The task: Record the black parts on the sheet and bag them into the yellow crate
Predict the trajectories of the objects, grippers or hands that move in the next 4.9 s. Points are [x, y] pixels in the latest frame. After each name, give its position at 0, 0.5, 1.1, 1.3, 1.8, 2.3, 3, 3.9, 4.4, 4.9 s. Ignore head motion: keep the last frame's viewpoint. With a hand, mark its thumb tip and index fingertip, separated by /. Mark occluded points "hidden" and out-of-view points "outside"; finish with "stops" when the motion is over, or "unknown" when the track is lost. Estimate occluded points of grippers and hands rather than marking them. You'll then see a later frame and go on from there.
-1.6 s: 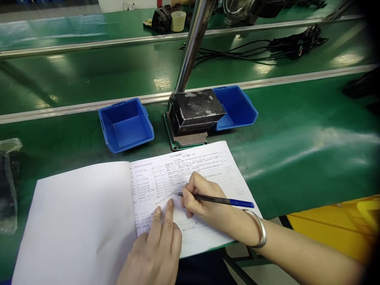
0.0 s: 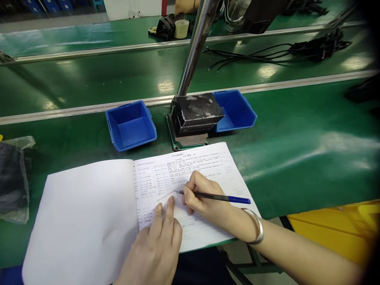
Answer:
blue ballpoint pen: [215, 197] [217, 192] [216, 183] [215, 181] [229, 195] [227, 210] [230, 216] [228, 223] stops
left hand: [165, 239]/[174, 220] [164, 239]/[173, 225] [173, 247]/[178, 233] [173, 247]/[178, 231] [171, 249]/[177, 235] [174, 250]/[179, 233] stops
right hand: [185, 189]/[192, 193] [185, 186]/[193, 193] [185, 179]/[193, 187] [185, 177]/[194, 183] [191, 189]/[200, 196] [192, 199]/[199, 207] [194, 203]/[199, 211] [194, 209]/[200, 217] [196, 208]/[202, 214] [195, 206]/[202, 212]

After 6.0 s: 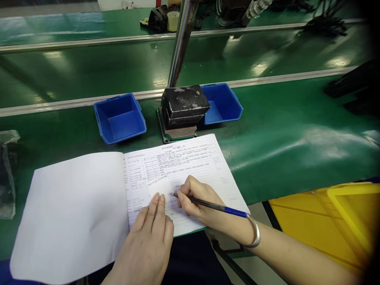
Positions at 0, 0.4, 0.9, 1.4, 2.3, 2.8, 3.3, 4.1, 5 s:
blue ballpoint pen: [210, 205] [211, 189] [201, 224] [200, 242] outside outside hidden hidden outside
small white paper label: [160, 190] [160, 190] [160, 190] [160, 190] hidden hidden [144, 159] outside outside
clear bag of black parts: [8, 174] [8, 174] [8, 174] [8, 174] [8, 174] [8, 178] outside [29, 195] [59, 184]
left hand: [159, 234]/[168, 218] [148, 234]/[166, 223] [150, 235]/[152, 227] [166, 258]/[170, 250] outside outside unknown
right hand: [180, 193]/[186, 198] [184, 180]/[186, 182] [184, 227]/[190, 226] [179, 256]/[184, 242] unknown

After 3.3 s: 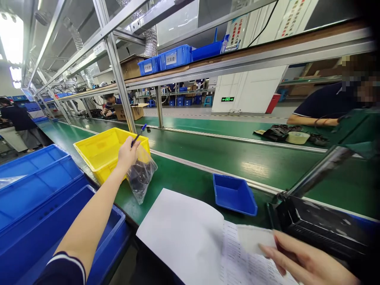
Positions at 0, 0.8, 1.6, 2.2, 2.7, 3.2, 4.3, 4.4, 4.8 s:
blue ballpoint pen: [137, 139] [164, 189] [166, 206] [160, 169] [154, 168] [140, 136] hidden hidden hidden
small white paper label: [256, 240] [171, 154] [174, 182] [159, 194] [159, 185] [141, 167] hidden hidden hidden
clear bag of black parts: [140, 174] [164, 196] [169, 200] [158, 195] [161, 188] [154, 170] hidden hidden hidden
green clipboard with printed sheets: [255, 260] [255, 260] [255, 260] [255, 260] [255, 260] [255, 260] [255, 260] [255, 260] outside
left hand: [138, 141]/[134, 146] [153, 175]/[156, 178] [155, 189]/[154, 190] [150, 164]/[151, 166] [147, 167]/[155, 156] [141, 144]/[144, 144] unknown
right hand: [258, 244]/[274, 264] [172, 155]/[172, 159] [178, 181]/[183, 186] [169, 173]/[173, 157] [164, 165]/[165, 169] [149, 141]/[153, 135] [202, 175]/[202, 175] [215, 183]/[215, 183] outside

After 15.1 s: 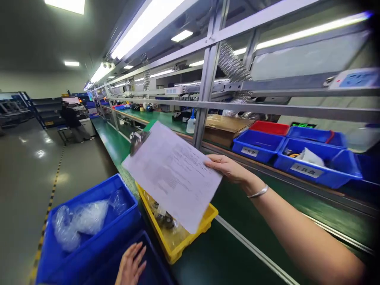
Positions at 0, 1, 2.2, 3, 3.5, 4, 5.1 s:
green clipboard with printed sheets: [172, 174] [181, 284] outside outside outside outside outside
right hand: [205, 164]/[198, 165] [199, 230]/[197, 221] [195, 237]/[194, 232] [196, 238]/[195, 234] [200, 257]/[197, 248] [205, 270]/[202, 255] [208, 276]/[204, 257]

